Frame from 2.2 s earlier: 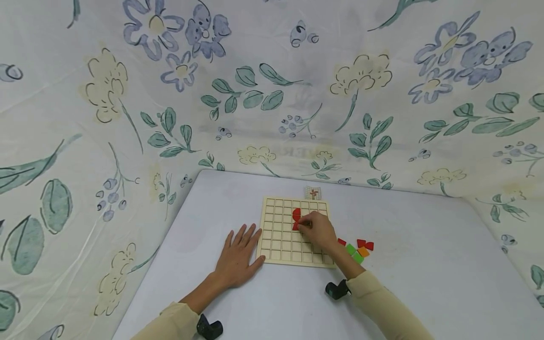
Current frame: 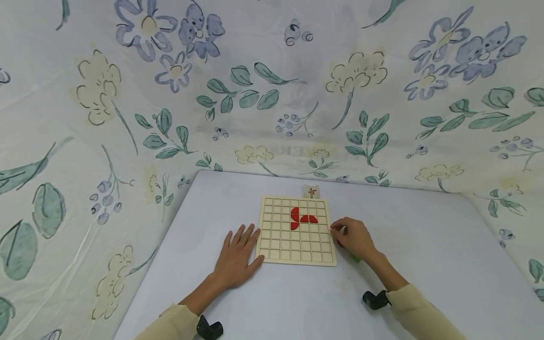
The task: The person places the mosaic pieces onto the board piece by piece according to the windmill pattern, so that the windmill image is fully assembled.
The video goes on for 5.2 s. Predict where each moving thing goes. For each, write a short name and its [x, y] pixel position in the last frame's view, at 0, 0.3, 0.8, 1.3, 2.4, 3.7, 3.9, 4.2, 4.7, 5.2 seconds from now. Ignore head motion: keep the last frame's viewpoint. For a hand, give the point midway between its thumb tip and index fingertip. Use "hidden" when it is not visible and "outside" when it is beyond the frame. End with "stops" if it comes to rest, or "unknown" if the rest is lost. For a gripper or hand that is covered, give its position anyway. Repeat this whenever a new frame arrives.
red quarter-circle tile: [340, 241] [340, 241] [341, 239] [341, 240] [358, 259] [353, 251] [345, 245] [333, 239] [313, 227] [291, 225]
right hand: [326, 230] [332, 232] [333, 239] [333, 243] [353, 262] [348, 255] [340, 250] [328, 242] [308, 230] [286, 228]

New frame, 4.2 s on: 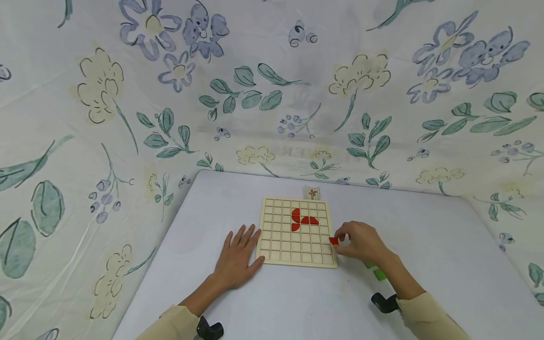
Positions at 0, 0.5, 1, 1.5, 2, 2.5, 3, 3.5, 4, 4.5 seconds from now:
red quarter-circle tile: [334, 241] [314, 229] [292, 226] [286, 229] stops
right hand: [329, 244] [309, 232] [287, 229] [282, 228] [283, 233] [283, 228] [298, 225] [314, 228] [327, 231] [346, 237]

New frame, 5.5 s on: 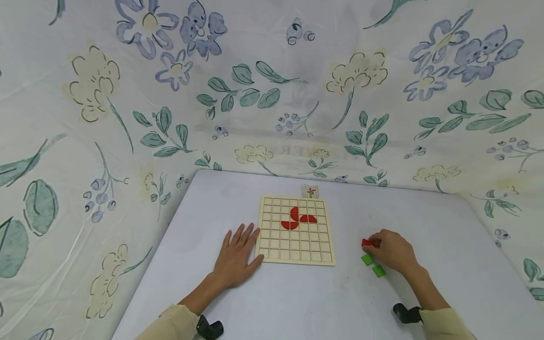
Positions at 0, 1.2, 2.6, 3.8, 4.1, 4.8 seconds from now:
red quarter-circle tile: [366, 243] [358, 239] [334, 216] [319, 218] [311, 219] [303, 225]
right hand: [362, 247] [354, 241] [330, 219] [313, 217] [307, 219] [298, 226]

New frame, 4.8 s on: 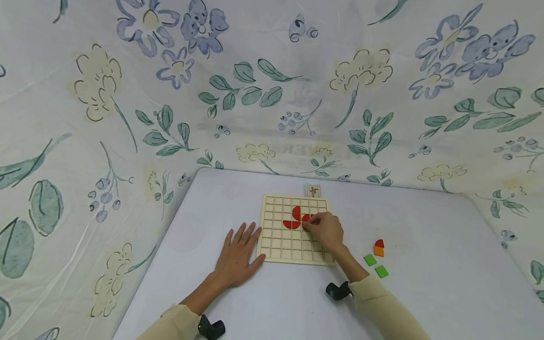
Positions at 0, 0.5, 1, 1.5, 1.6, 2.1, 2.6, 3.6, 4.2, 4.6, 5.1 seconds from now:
red quarter-circle tile: [379, 244] [379, 244] [379, 244] hidden hidden hidden [378, 245] [378, 240] [365, 230] [355, 228] [335, 227]
right hand: [300, 225] [306, 223] [323, 223] [345, 225] [349, 226] [369, 233] [375, 240] [369, 238] [357, 230] [346, 228] [329, 229]

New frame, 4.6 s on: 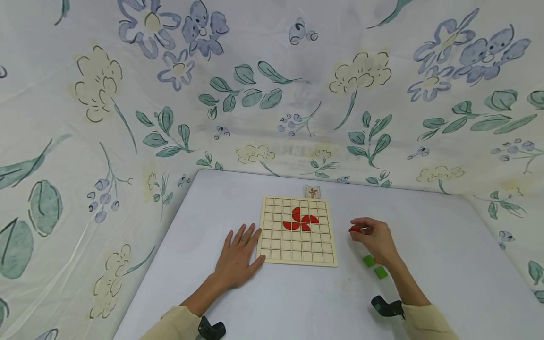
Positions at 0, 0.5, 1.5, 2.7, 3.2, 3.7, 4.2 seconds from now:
red quarter-circle tile: [354, 229] [335, 228] [307, 234] stops
right hand: [346, 229] [329, 230] [304, 235] [320, 240] [344, 248] [362, 260] [379, 274]

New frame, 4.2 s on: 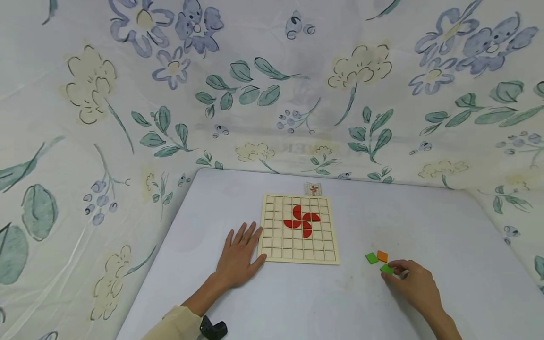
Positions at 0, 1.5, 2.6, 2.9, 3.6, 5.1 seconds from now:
green square tile: [387, 269] [348, 243] [298, 233] stops
right hand: [381, 272] [342, 246] [292, 235] [290, 234] [288, 236] [318, 242]

